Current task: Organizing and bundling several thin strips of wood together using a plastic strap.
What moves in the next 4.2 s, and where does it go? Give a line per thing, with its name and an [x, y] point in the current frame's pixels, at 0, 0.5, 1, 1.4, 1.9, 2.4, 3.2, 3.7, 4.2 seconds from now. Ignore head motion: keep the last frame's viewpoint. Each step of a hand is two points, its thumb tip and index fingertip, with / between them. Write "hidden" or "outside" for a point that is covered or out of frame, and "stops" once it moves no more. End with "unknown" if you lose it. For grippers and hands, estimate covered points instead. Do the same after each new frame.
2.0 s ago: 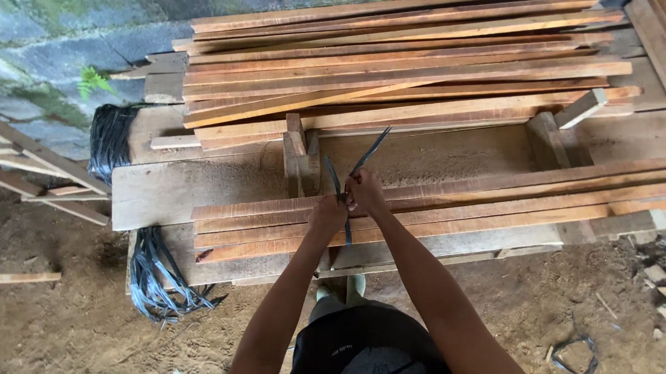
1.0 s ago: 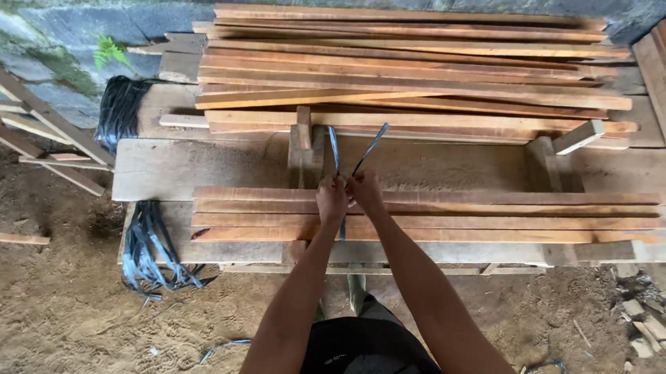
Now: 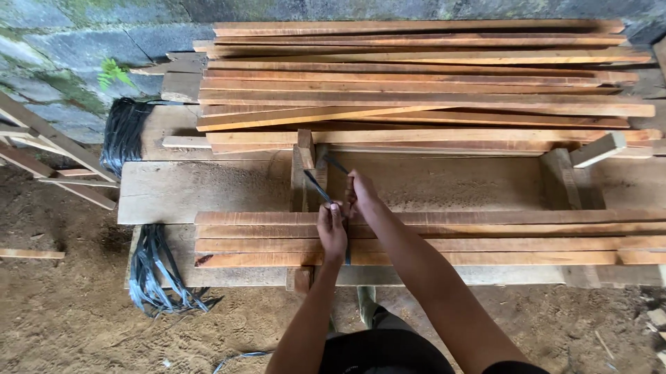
black plastic strap: [342, 209] [344, 208] [348, 214] [349, 220] [342, 217] [349, 215] [353, 218] [358, 217] [352, 222]
left hand: [335, 204]/[342, 205] [338, 210]/[346, 217] [342, 223]/[348, 228] [344, 224]/[353, 227] [339, 216]/[348, 221] [340, 214]/[346, 221] [351, 218]/[357, 224] [356, 223]/[358, 234] [353, 223]/[358, 231]
right hand: [350, 171]/[352, 179] [352, 165]/[354, 172] [344, 171]/[348, 183] [344, 178]/[348, 187] [345, 175]/[348, 184] [355, 174]/[362, 181] [344, 181]/[351, 187] [351, 175]/[354, 187] [346, 184]/[351, 188]

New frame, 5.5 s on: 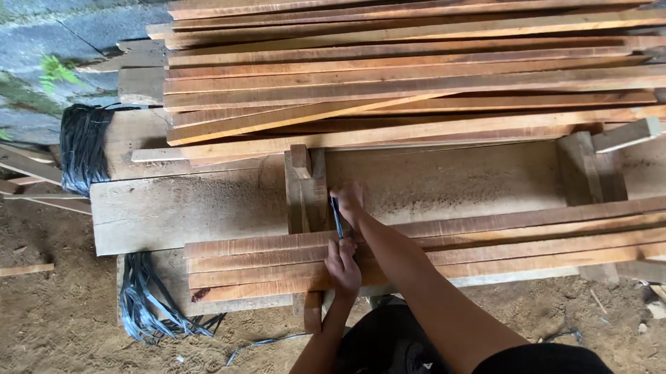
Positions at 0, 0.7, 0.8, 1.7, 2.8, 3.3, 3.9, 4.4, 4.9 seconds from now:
black plastic strap: [341, 233] [349, 234] [350, 234] [344, 238] [360, 237] [353, 242] [355, 238] stops
left hand: [341, 241]/[349, 245] [349, 244]/[353, 248] [350, 245]/[354, 248] [343, 245]/[349, 251] [352, 206]/[347, 203] [340, 211]/[341, 214] [349, 231]/[346, 235] [350, 224]/[351, 225] [357, 231]/[360, 232]
right hand: [334, 189]/[339, 196] [338, 178]/[344, 192] [338, 178]/[344, 193] [332, 189]/[335, 195] [368, 247]/[370, 245] [363, 251]/[359, 244] [366, 253]/[361, 246] [369, 251]/[363, 244] [385, 230]/[382, 239]

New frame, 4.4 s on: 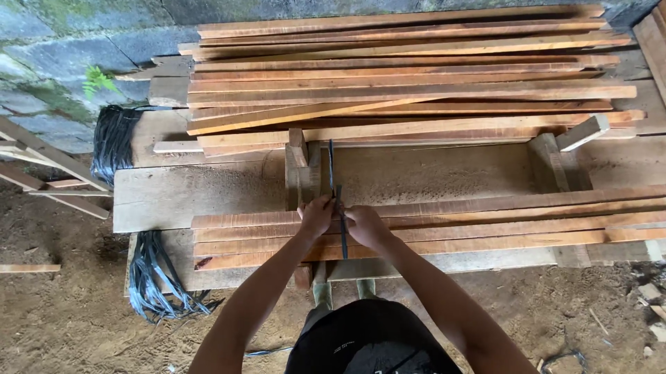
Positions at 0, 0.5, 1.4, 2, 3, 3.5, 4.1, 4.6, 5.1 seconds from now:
left hand: [334, 200]/[336, 204] [339, 204]/[343, 207] [343, 205]/[341, 205] [340, 206]/[337, 206] [334, 207]/[323, 203] [332, 206]/[321, 206] [335, 212]/[333, 207] [340, 214]/[334, 210] [336, 220]/[332, 217]
right hand: [349, 220]/[345, 216] [364, 202]/[361, 212] [331, 184]/[334, 178] [344, 214]/[339, 199] [337, 211]/[337, 204] [338, 207]/[339, 206] [340, 210]/[341, 209] [340, 206]/[340, 208] [344, 203]/[346, 204]

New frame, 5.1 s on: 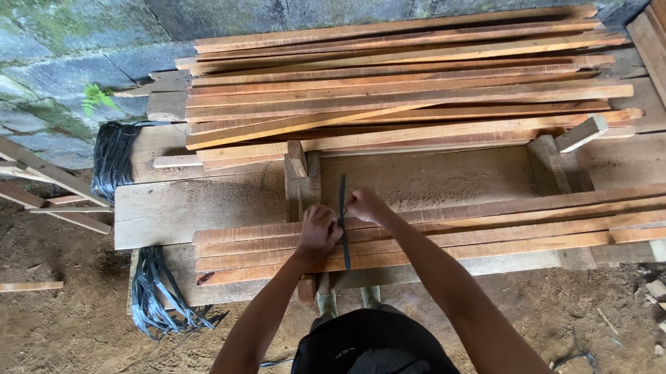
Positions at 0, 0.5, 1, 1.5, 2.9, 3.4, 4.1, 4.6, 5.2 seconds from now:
bundle of thin wooden strips: [433, 236] [433, 236] [433, 236] [433, 236] [417, 237] [417, 235] [394, 240] [381, 243] [389, 245]
left hand: [339, 228]/[334, 224] [335, 221]/[333, 216] [336, 223]/[334, 221] [336, 229]/[333, 228] [276, 227]/[264, 215] [280, 260]/[261, 234] [271, 274]/[269, 241] [185, 248]/[182, 240] [168, 247]/[163, 251]
right hand: [346, 209]/[347, 210] [347, 202]/[349, 202] [337, 190]/[347, 192] [334, 194]/[331, 187] [346, 219]/[354, 210] [344, 237]/[353, 212] [274, 231]/[289, 219] [276, 235]/[291, 233] [282, 235]/[298, 238]

